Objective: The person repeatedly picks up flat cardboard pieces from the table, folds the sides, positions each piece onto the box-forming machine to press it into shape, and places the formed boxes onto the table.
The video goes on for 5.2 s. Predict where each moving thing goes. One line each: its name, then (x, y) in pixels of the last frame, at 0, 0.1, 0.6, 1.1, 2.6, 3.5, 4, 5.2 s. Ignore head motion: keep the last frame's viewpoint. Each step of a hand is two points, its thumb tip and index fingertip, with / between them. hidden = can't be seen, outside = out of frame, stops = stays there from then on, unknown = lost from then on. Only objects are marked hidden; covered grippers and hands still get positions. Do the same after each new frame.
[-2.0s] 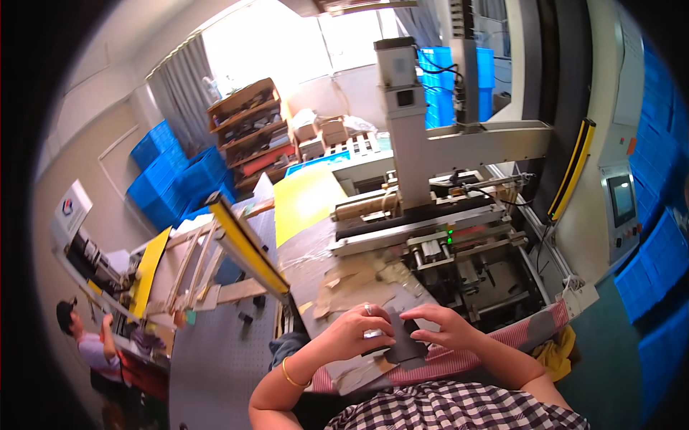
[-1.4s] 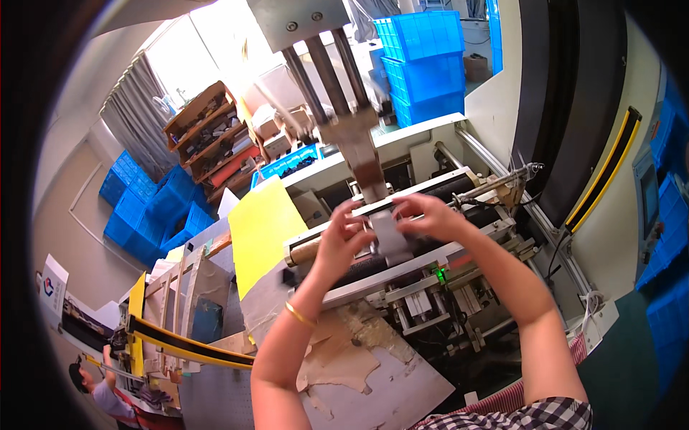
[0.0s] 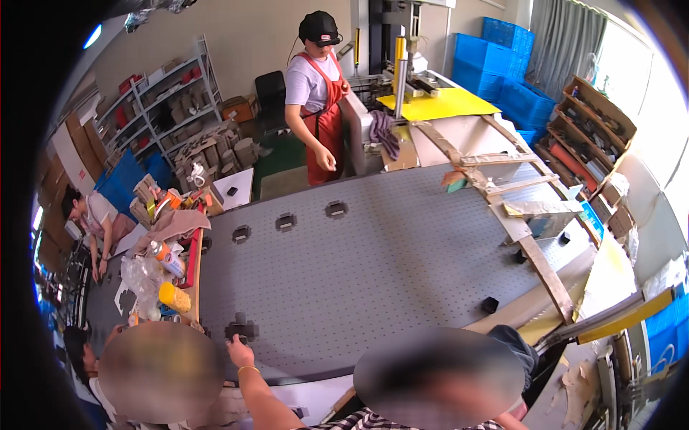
black cross-shaped cardboard piece: (242, 329) (242, 329) (421, 332) outside hidden hidden hidden hidden
black cross-shaped cardboard piece: hidden hidden (214, 363) (214, 363) (214, 363) (244, 328) outside (633, 381)
left hand: (245, 346)/(236, 336) (242, 345)/(236, 336) (422, 328)/(421, 328) outside (556, 360)/(558, 355) (243, 337)/(243, 333) (524, 414)/(528, 411) (644, 377)/(661, 361)
right hand: (430, 397)/(425, 384) (424, 396)/(419, 381) (481, 416)/(483, 402) outside outside (426, 401)/(422, 387) (540, 426)/(554, 412) (646, 386)/(657, 375)

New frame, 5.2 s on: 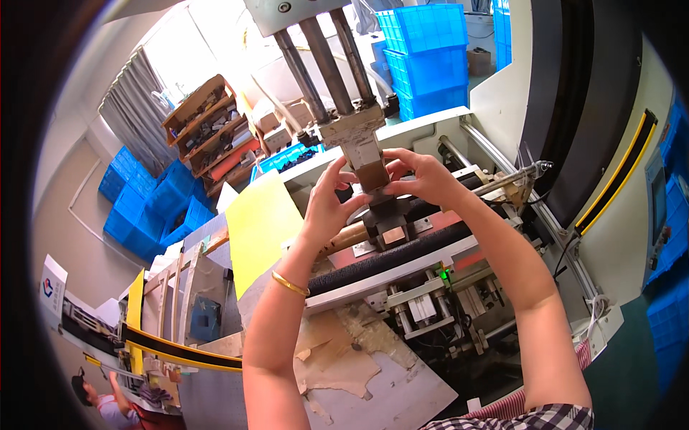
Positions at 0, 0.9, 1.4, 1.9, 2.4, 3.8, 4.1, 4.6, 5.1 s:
left hand: (366, 198)/(346, 153) outside outside outside outside (295, 380)/(289, 368) outside outside outside
right hand: (389, 186)/(382, 150) outside outside outside outside/(393, 424) outside outside outside outside

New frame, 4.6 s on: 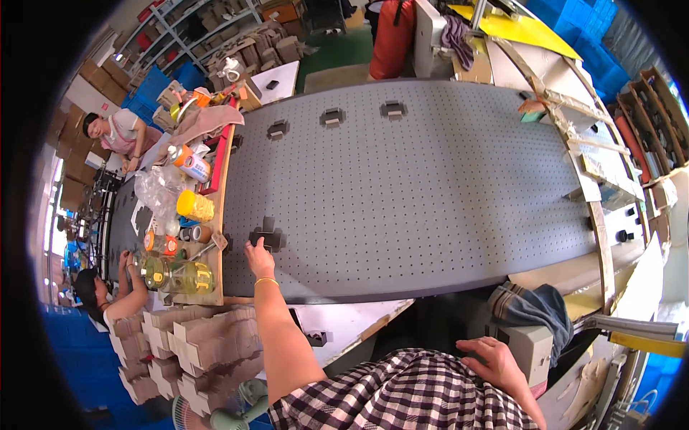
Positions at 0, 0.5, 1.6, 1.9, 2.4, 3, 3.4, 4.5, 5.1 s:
black cross-shaped cardboard piece: (267, 238) (531, 349) outside hidden hidden hidden hidden hidden hidden
black cross-shaped cardboard piece: hidden (261, 252) (261, 252) (261, 252) (261, 252) (261, 252) (279, 236) outside (619, 408)
left hand: (263, 250)/(260, 240) (495, 314)/(495, 311) (615, 415)/(628, 409) unknown
right hand: (464, 362)/(462, 344) (527, 396)/(538, 380) (610, 429)/(619, 422) unknown

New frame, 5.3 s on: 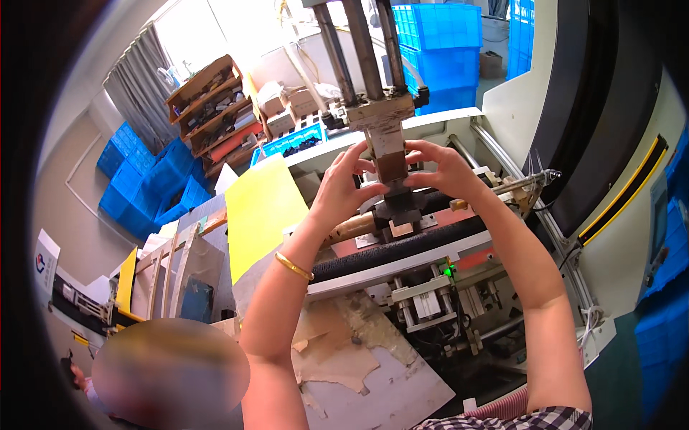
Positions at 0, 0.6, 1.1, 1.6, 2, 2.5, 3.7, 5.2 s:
left hand: (384, 189)/(368, 141) (263, 399)/(267, 396) outside outside outside outside (296, 373)/(287, 353) outside
right hand: (406, 180)/(400, 144) outside outside outside outside (417, 428)/(400, 407) (394, 408)/(386, 407) outside

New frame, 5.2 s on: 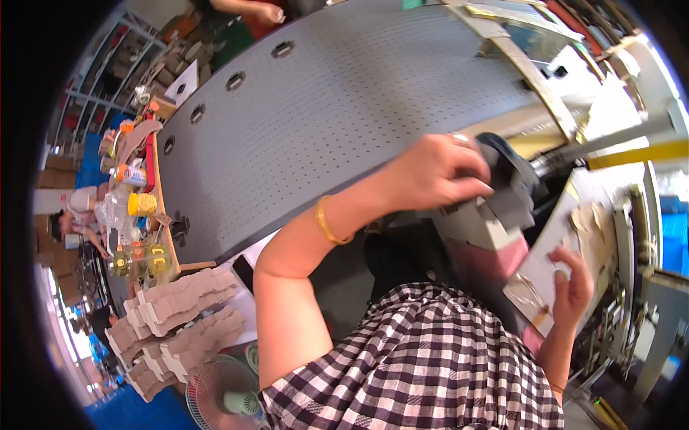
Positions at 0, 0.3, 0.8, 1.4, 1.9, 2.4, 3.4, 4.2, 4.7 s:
black cross-shaped cardboard piece: (504, 196) (613, 328) (647, 338) (663, 296) hidden hidden hidden hidden hidden
black cross-shaped cardboard piece: (180, 227) (180, 227) (180, 227) (180, 227) (180, 227) (180, 227) (597, 343) (647, 304) (665, 295)
left hand: (483, 190)/(482, 178) (597, 332)/(601, 318) (618, 314)/(629, 312) (665, 286)/(687, 274) (477, 121)/(474, 125) (214, 221)/(206, 215) (568, 304)/(572, 299) (646, 287)/(660, 280) (662, 288)/(685, 276)
right hand: (554, 272)/(557, 252) (585, 329)/(598, 312) (623, 331)/(641, 323) (676, 313)/(680, 308) (533, 300)/(530, 289) (380, 207)/(375, 190) (568, 314)/(585, 297) (644, 304)/(656, 295) (667, 326)/(670, 320)

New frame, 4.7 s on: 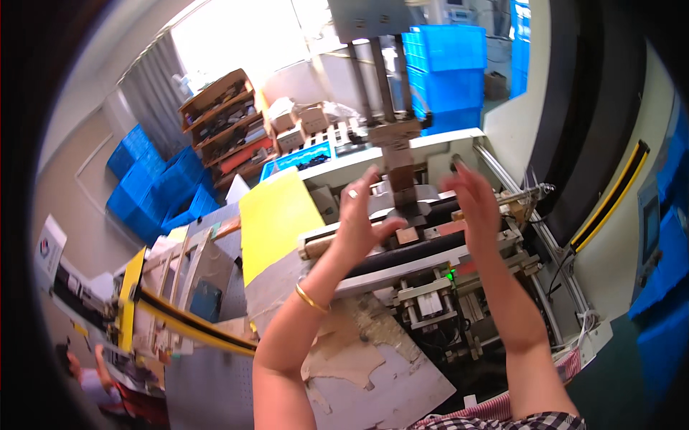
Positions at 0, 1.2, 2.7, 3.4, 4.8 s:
black cross-shaped cardboard piece: hidden outside (412, 265) hidden hidden
left hand: (401, 220)/(377, 169) outside (395, 269)/(392, 240) (365, 319)/(362, 295) outside
right hand: (459, 188)/(456, 170) outside (424, 260)/(420, 227) (400, 362)/(391, 354) outside

